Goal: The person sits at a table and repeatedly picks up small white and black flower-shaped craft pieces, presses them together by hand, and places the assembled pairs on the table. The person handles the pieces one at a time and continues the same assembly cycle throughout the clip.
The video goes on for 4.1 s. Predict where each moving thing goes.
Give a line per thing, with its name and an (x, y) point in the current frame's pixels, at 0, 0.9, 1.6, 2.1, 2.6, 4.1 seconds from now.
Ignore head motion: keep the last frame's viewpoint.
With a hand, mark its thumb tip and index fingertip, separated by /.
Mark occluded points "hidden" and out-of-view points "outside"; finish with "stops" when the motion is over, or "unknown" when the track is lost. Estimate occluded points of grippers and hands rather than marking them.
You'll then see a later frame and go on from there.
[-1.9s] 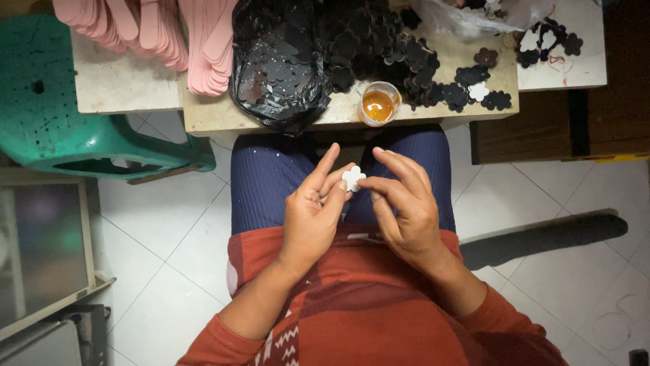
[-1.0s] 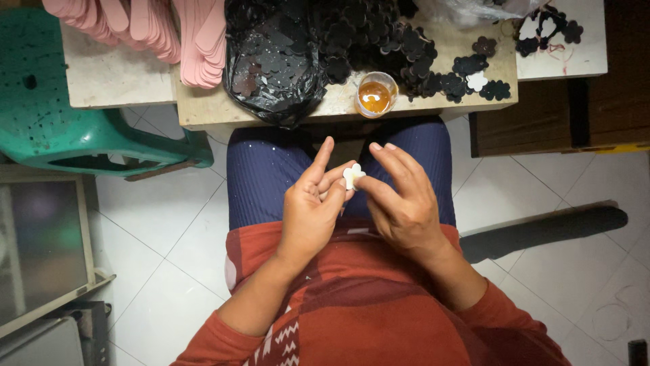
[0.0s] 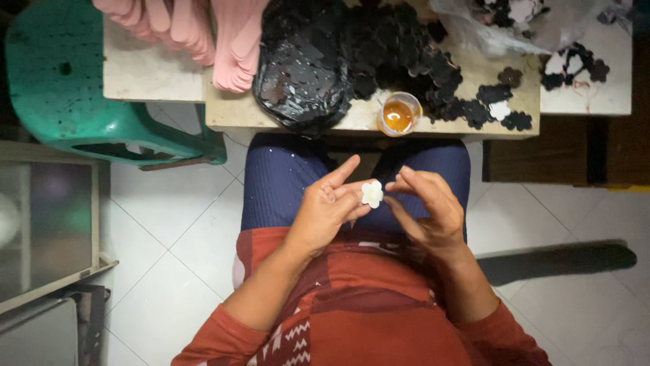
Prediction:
white flower cutout: (372, 194) (355, 179) (352, 180) (351, 182) (351, 181) (361, 199)
left hand: (359, 193)/(355, 158) (303, 77)/(301, 52) (279, 77)/(278, 63) (265, 70)/(260, 70) (278, 69)/(271, 63) (345, 180)/(359, 169)
right hand: (389, 196)/(405, 166) (371, 182)/(381, 148) (367, 182)/(378, 149) (367, 186)/(378, 154) (365, 184)/(376, 151) (376, 195)/(385, 157)

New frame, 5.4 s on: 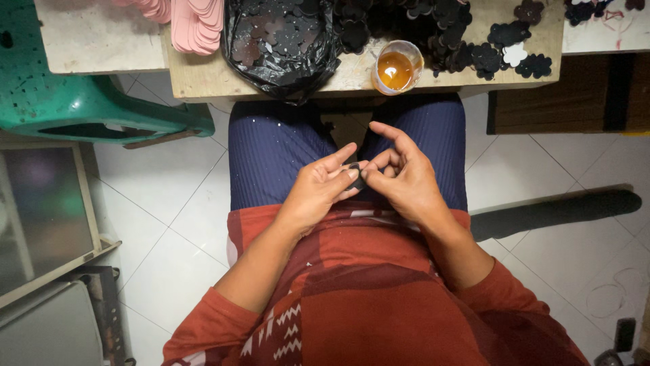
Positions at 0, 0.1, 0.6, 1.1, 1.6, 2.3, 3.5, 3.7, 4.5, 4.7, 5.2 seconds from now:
white flower cutout: (355, 177) (354, 175) (357, 160) (358, 163) (358, 159) (355, 161) hidden hidden hidden hidden hidden
black flower cutout: (354, 176) (354, 174) (357, 159) (357, 162) (358, 158) (355, 160) hidden hidden hidden hidden hidden
left hand: (354, 171)/(353, 145) (351, 168)/(351, 142) (352, 163)/(337, 127) (352, 164)/(337, 131) (354, 166)/(338, 130) (353, 168)/(339, 129) outside outside (372, 132)/(372, 130) (377, 135)/(376, 132) (380, 136)/(381, 132)
right hand: (366, 172)/(375, 127) (369, 168)/(381, 122) (365, 168)/(376, 121) (366, 170)/(379, 121) (368, 166)/(380, 123) (368, 165)/(378, 122) (423, 128)/(443, 94) (476, 109)/(508, 80) (539, 51)/(615, 7) (548, 49)/(621, 11) (557, 63)/(628, 30)

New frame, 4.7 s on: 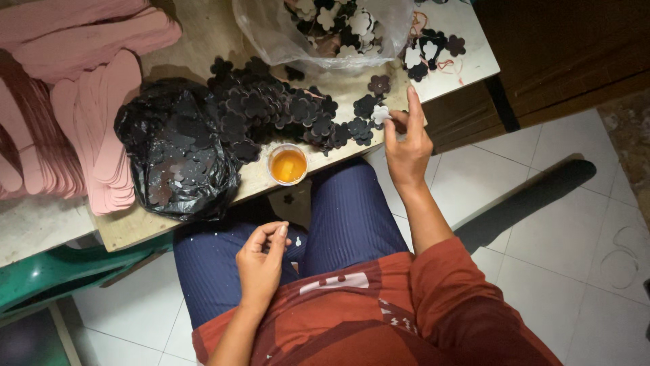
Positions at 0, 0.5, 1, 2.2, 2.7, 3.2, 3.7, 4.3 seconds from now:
white flower cutout: (381, 115) (382, 122) (380, 147) (304, 226) (282, 231) (286, 238) (281, 244) (283, 244)
left hand: (283, 229)/(284, 224) (287, 228)/(289, 223) (301, 230)/(304, 223) (287, 245)/(274, 214) (265, 241)/(272, 226) (258, 254)/(236, 220) (257, 258)/(231, 223) (252, 257)/(220, 223)
right hand: (388, 119)/(415, 87) (396, 129)/(422, 101) (387, 157)/(415, 140) (300, 303)/(306, 251) (305, 239)/(302, 208) (295, 251)/(277, 245) (276, 268)/(254, 261) (286, 268)/(259, 261)

